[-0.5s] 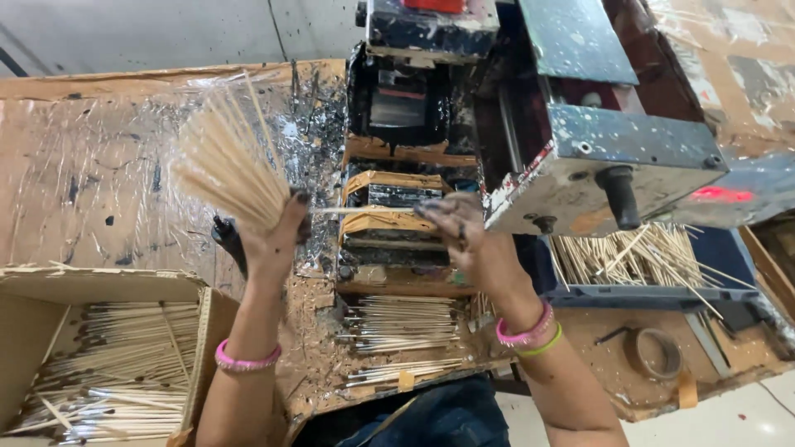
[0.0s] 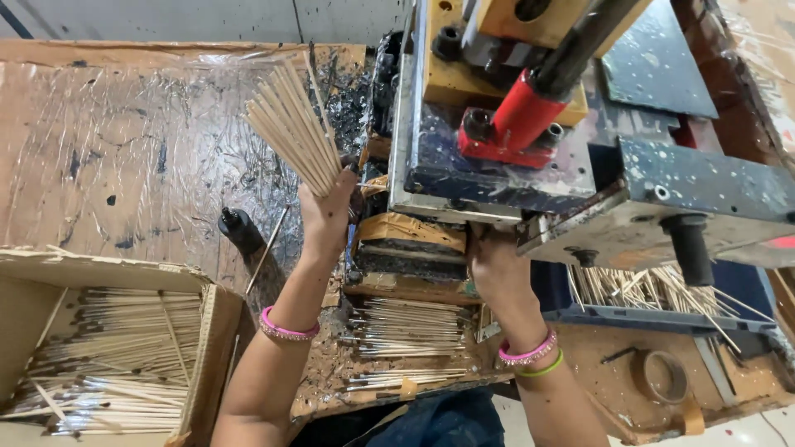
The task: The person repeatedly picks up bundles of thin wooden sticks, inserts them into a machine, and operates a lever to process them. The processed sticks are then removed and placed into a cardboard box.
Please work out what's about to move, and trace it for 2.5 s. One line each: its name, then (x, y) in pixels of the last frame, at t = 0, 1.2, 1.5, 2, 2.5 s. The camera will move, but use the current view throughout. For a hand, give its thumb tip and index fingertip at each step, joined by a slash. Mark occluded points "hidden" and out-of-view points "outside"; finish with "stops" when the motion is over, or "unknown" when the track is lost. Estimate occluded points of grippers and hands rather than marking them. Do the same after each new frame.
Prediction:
bundle of thin wooden sticks: (302, 134) (271, 208) (282, 132) (308, 120) (275, 267)
single thin wooden stick: hidden (399, 252) (397, 187) hidden hidden
left hand: (350, 171)/(349, 180) (319, 251)/(313, 220) (330, 172)/(331, 176) (349, 167)/(352, 167) (329, 293)/(327, 283)
right hand: (475, 231)/(474, 224) (465, 257)/(458, 246) (464, 222)/(447, 193) (460, 201)/(462, 202) (522, 307)/(537, 281)

